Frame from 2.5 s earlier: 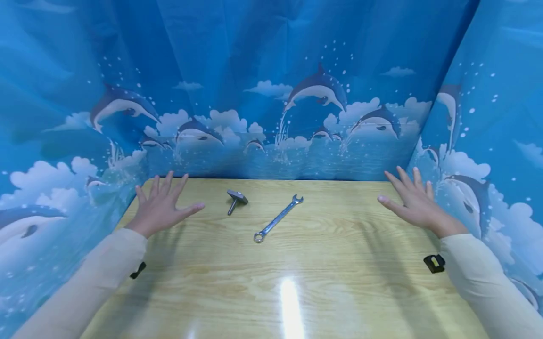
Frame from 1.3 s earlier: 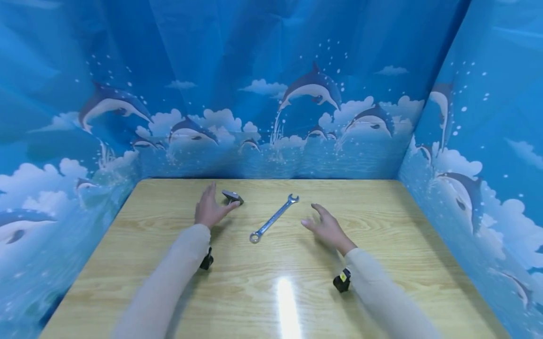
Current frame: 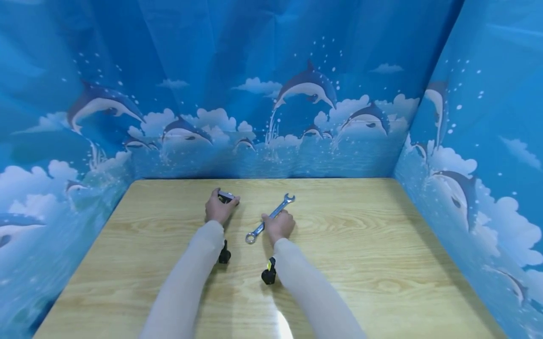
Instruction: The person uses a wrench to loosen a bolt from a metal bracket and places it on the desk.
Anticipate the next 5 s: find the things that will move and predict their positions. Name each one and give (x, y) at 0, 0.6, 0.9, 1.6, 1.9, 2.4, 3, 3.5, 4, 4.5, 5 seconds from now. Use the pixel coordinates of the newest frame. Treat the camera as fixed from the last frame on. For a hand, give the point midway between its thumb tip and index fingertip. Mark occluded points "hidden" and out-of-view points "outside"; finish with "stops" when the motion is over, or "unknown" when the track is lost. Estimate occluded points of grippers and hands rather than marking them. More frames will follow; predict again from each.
silver combination wrench: (271, 218) (276, 217) (277, 216) (277, 214) (280, 217) (293, 226) (295, 243) (290, 253) (286, 258) (282, 263) (282, 262)
square metal bracket: (227, 196) (226, 197) (226, 196) (226, 196) (228, 194) (231, 199) (243, 213) (251, 222) (250, 226) (248, 228) (252, 229)
metal bolt: hidden hidden hidden hidden hidden (223, 206) (235, 222) (243, 231) (240, 235) stops
left hand: (227, 193) (226, 194) (225, 194) (228, 195) (230, 192) (230, 196) (243, 211) (251, 220) (251, 225) stops
right hand: (268, 216) (274, 220) (278, 218) (278, 219) (282, 220) (294, 228) (293, 242) (288, 252) (283, 257) (279, 261) (279, 261)

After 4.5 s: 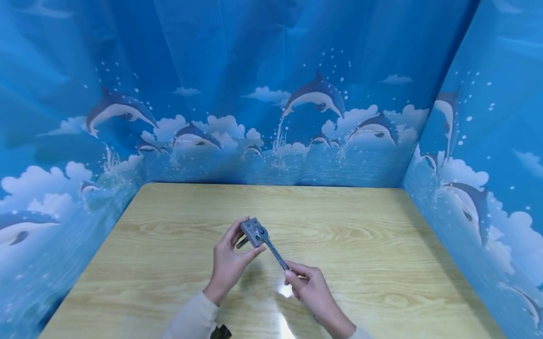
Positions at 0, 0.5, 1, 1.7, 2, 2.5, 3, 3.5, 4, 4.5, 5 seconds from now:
silver combination wrench: (286, 269) (286, 268) (289, 268) (299, 251) (298, 243) (297, 240) (305, 235) (304, 244) (289, 255) stops
square metal bracket: (253, 233) (257, 234) (258, 235) (267, 258) (273, 269) (274, 276) (268, 257) (258, 233) (253, 232) (254, 234) (256, 236)
metal bolt: (243, 242) (246, 242) (247, 244) (253, 262) (257, 269) (259, 275) (253, 261) (248, 244) stops
left hand: (256, 233) (259, 233) (259, 235) (265, 256) (271, 266) (273, 270) (266, 254) (256, 232) (253, 231) (255, 234) (256, 235)
right hand: (283, 268) (283, 267) (285, 265) (294, 252) (294, 245) (294, 244) (304, 237) (304, 248) (288, 260) stops

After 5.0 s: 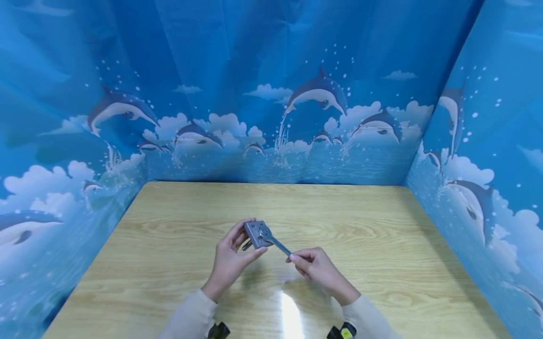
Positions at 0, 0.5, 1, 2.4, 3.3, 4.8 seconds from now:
silver combination wrench: (291, 255) (295, 245) (295, 234) (310, 234) (287, 260) (289, 258)
square metal bracket: (259, 234) (264, 243) (272, 258) (262, 239) (253, 230) (259, 238)
metal bolt: (248, 245) (251, 251) (257, 262) (250, 248) (243, 238) (247, 246)
left hand: (258, 234) (261, 242) (269, 255) (260, 238) (255, 229) (258, 237)
right hand: (288, 260) (294, 248) (294, 237) (309, 236) (282, 261) (286, 263)

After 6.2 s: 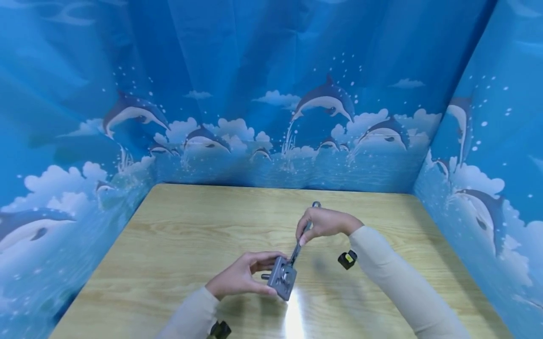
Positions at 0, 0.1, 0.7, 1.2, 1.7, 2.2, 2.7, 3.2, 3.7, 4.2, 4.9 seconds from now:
silver combination wrench: (301, 241) (304, 240) (320, 248) (306, 271) (296, 274) (289, 275) (287, 275) (296, 262) (304, 246) (301, 238) (312, 236)
square metal bracket: (282, 278) (281, 275) (272, 250) (268, 240) (268, 240) (267, 239) (266, 239) (268, 240) (276, 254) (290, 277) (288, 276)
metal bolt: (267, 277) (266, 274) (258, 254) (256, 247) (256, 247) (256, 245) (254, 246) (257, 247) (262, 257) (276, 276) (273, 276)
left hand: (282, 272) (280, 270) (272, 248) (269, 241) (268, 239) (268, 239) (268, 239) (269, 241) (274, 254) (290, 275) (287, 272)
right hand: (298, 245) (301, 244) (318, 249) (302, 271) (291, 274) (283, 276) (281, 276) (293, 266) (301, 248) (298, 243) (307, 240)

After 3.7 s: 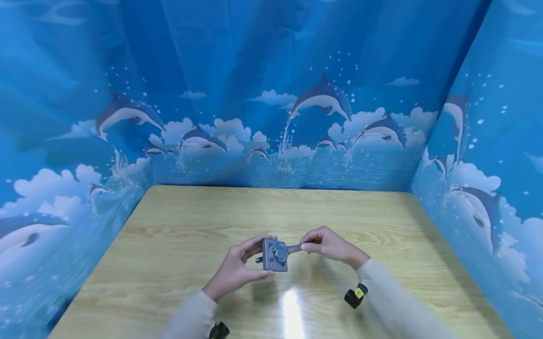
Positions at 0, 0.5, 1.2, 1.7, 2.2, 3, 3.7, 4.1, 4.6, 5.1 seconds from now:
silver combination wrench: (302, 247) (300, 239) (310, 237) (319, 240) (304, 258) (288, 268) (292, 263) (298, 252) (299, 242) (296, 243)
square metal bracket: (275, 255) (289, 278) (286, 277) (272, 241) (265, 236) (264, 236) (265, 238) (271, 248) (280, 269) (286, 286)
metal bolt: (260, 259) (274, 277) (271, 278) (259, 249) (254, 244) (254, 246) (255, 248) (258, 257) (265, 273) (271, 287)
left hand: (273, 255) (289, 276) (285, 274) (271, 240) (266, 235) (266, 237) (266, 238) (268, 247) (277, 268) (283, 283)
right hand: (299, 249) (296, 243) (306, 240) (317, 242) (297, 254) (281, 264) (285, 262) (294, 254) (293, 245) (291, 254)

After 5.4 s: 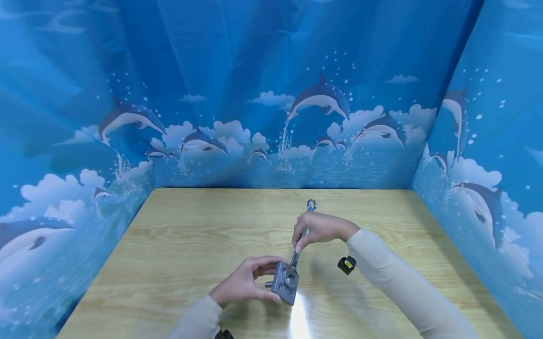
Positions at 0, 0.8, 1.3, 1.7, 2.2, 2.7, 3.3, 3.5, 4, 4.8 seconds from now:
silver combination wrench: (301, 241) (340, 235) (353, 231) (356, 231) stops
square metal bracket: (285, 282) (270, 257) (262, 245) (261, 243) (262, 242) (262, 236) (265, 229) (266, 226) (276, 225) (284, 231)
metal bolt: (270, 284) (257, 263) (250, 254) (250, 251) (251, 250) (251, 246) (253, 239) (254, 236) (264, 232) (273, 237)
left hand: (283, 279) (268, 253) (260, 243) (258, 240) (259, 239) (260, 235) (264, 227) (265, 225) (277, 224) (288, 231)
right hand: (294, 252) (332, 228) (346, 223) (350, 223) (358, 222) (358, 222) (359, 220) (353, 214) (306, 216) (286, 227)

